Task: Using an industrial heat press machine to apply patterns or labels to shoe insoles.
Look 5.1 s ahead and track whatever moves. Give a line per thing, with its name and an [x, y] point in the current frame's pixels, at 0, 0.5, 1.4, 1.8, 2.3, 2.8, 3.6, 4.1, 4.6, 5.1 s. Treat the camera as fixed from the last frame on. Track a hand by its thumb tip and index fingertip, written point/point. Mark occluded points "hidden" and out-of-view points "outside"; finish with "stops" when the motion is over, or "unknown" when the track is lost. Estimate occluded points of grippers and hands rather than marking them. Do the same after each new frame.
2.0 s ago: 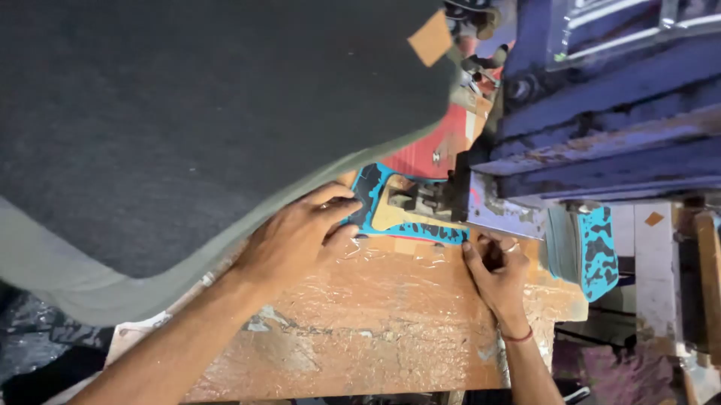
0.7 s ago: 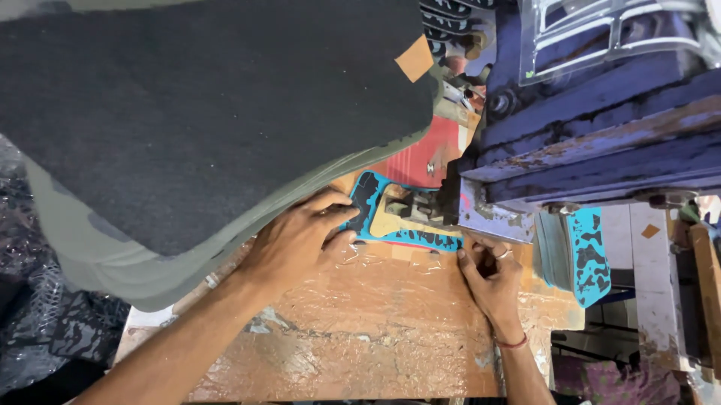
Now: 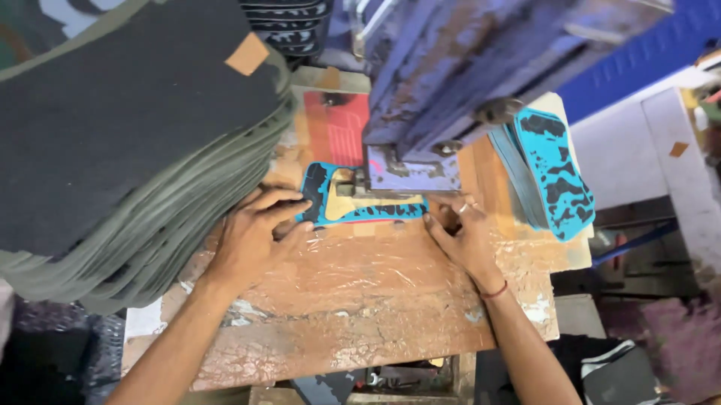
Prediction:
left hand: [307, 229]/[307, 205] [307, 231]/[309, 210] [380, 247]/[372, 235] [377, 240]/[378, 235] [378, 243]/[378, 242] [378, 233]/[370, 226] [396, 242]/[379, 215] [453, 304]/[447, 308] [384, 321]/[379, 309] [380, 343]/[368, 269]
right hand: [428, 218]/[433, 198] [427, 221]/[431, 199] [449, 277]/[452, 264] [447, 278]/[451, 266] [444, 281]/[446, 270] [444, 280]/[445, 270] [445, 277]/[446, 267] [449, 280]/[449, 268] [422, 258]/[427, 248] [408, 241]/[409, 237]

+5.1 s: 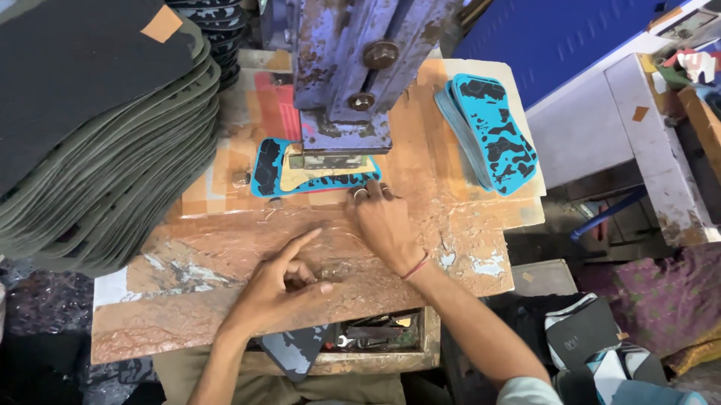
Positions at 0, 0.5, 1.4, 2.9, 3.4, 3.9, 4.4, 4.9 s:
strip of brown tape: [329, 277] [326, 284] [342, 259] [363, 259] [362, 245] [343, 200] [344, 200] [340, 195]
left hand: [329, 292]/[318, 228] [338, 241]/[334, 198] [339, 203]/[349, 179] [357, 260]/[353, 204] [358, 248]/[352, 211] [336, 187]/[326, 169] [338, 186]/[322, 178] [346, 220]/[348, 186]
right hand: [358, 203]/[360, 200] [359, 204]/[361, 200] [353, 204]/[349, 193] [383, 261]/[378, 230] [378, 246]/[376, 222] [357, 190]/[360, 170] [354, 189]/[361, 171] [355, 217]/[358, 185]

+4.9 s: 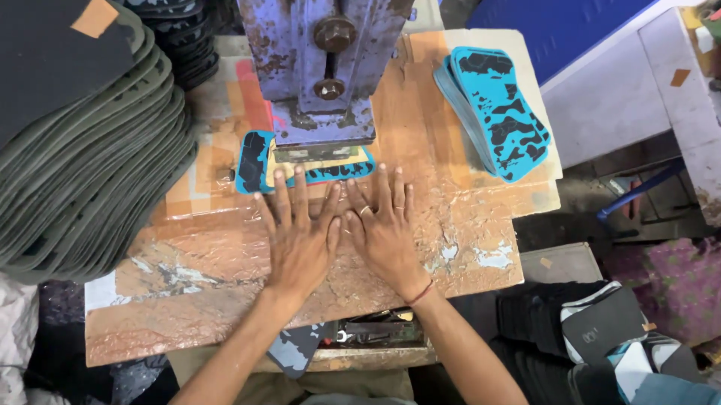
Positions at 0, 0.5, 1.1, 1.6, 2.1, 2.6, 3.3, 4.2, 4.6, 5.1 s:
second strip of brown tape: hidden hidden hidden hidden hidden hidden hidden [259, 283] [276, 277] [264, 281]
small dark guide block: hidden hidden hidden hidden [249, 201] [258, 203] [258, 203] [298, 214] [315, 218] [293, 234]
left hand: [339, 219]/[339, 183] [351, 227]/[323, 185] [350, 262]/[342, 221] [258, 213]/[249, 196] [251, 207]/[249, 197] [252, 240]/[258, 212] [274, 275]/[281, 265] [255, 296]/[239, 239] [280, 237]/[265, 188] [271, 252]/[283, 222]
right hand: [349, 216]/[350, 182] [355, 224]/[374, 185] [368, 228]/[358, 204] [361, 223]/[359, 205] [362, 223]/[359, 203] [360, 223]/[359, 204] [363, 227]/[361, 209] [287, 203]/[282, 196] [323, 223]/[324, 216] [299, 241]/[299, 230]

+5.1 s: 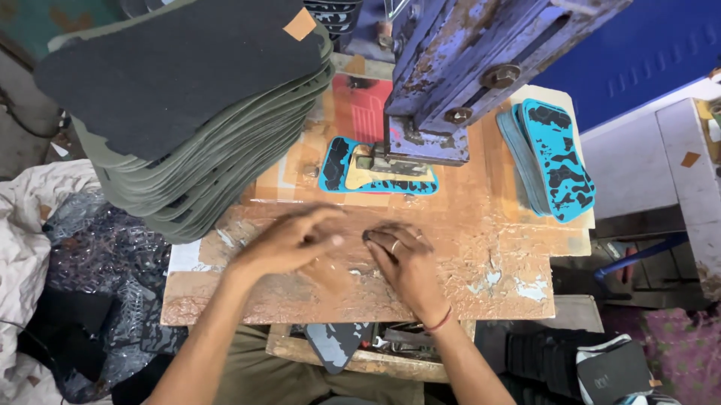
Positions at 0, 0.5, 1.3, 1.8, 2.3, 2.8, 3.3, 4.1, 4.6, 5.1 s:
second strip of brown tape: [329, 276] [324, 248] [332, 252] [349, 225] [346, 233] [336, 208] [336, 207] [331, 203] stops
small dark guide block: [368, 235] [336, 200] [343, 192] [341, 197] [341, 197] hidden hidden hidden hidden hidden
left hand: [344, 249]/[352, 224] [329, 219]/[336, 181] [325, 219]/[338, 183] [341, 237]/[330, 184] [344, 242]/[330, 201] [326, 200]/[312, 181] [328, 196]/[314, 188] [344, 235]/[319, 191] [299, 211]/[280, 183] [274, 208]/[263, 193]
right hand: [370, 243]/[372, 233] [338, 205]/[343, 199] [349, 202]/[347, 193] [362, 228]/[367, 196] [364, 232]/[371, 204] [348, 195]/[359, 177] [347, 195]/[360, 177] [348, 234]/[369, 195] [358, 257]/[354, 230] [357, 261]/[356, 236]

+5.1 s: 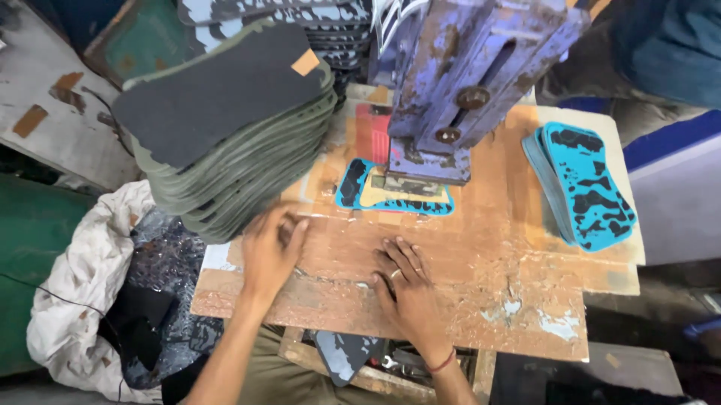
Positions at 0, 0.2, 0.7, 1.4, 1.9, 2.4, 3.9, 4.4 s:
stack of black and olive sheets: [228, 124] [228, 124] [245, 126] [221, 138] [216, 133] stops
left hand: [305, 223]/[297, 209] [227, 241]/[172, 236] [256, 223]/[196, 191] [246, 227]/[180, 201] [332, 188]/[338, 165] [336, 175]/[342, 172] [332, 175]/[339, 163] [294, 269]/[297, 233]
right hand: [377, 277]/[378, 254] [363, 250]/[367, 222] [334, 122]/[316, 118] [320, 135]/[307, 133] [392, 267]/[393, 257] stops

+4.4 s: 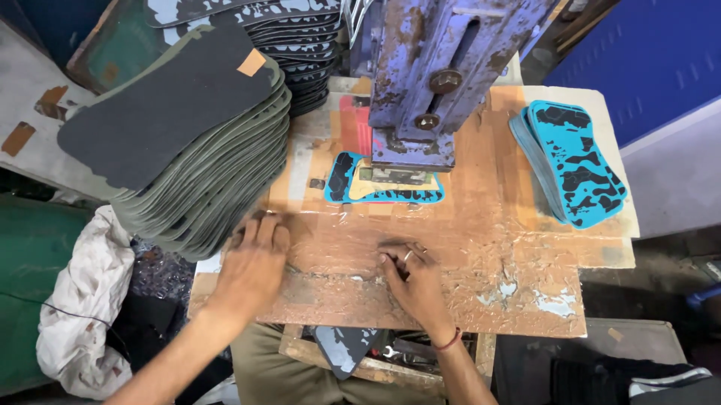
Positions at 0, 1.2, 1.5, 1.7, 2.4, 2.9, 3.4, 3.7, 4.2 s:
left hand: [279, 270]/[278, 233] [311, 195]/[299, 164] [312, 191]/[316, 177] [311, 190]/[311, 180] [302, 195]/[302, 186] [305, 191]/[309, 177] [308, 188]/[315, 176] [307, 188]/[312, 189] [307, 231]/[310, 205]
right hand: [382, 256]/[383, 251] [384, 259]/[383, 253] [381, 258]/[382, 251] [381, 257]/[381, 251] [366, 240]/[366, 225] [334, 212]/[329, 185] [335, 213]/[328, 185] [337, 219]/[334, 196] [354, 274]/[353, 254]

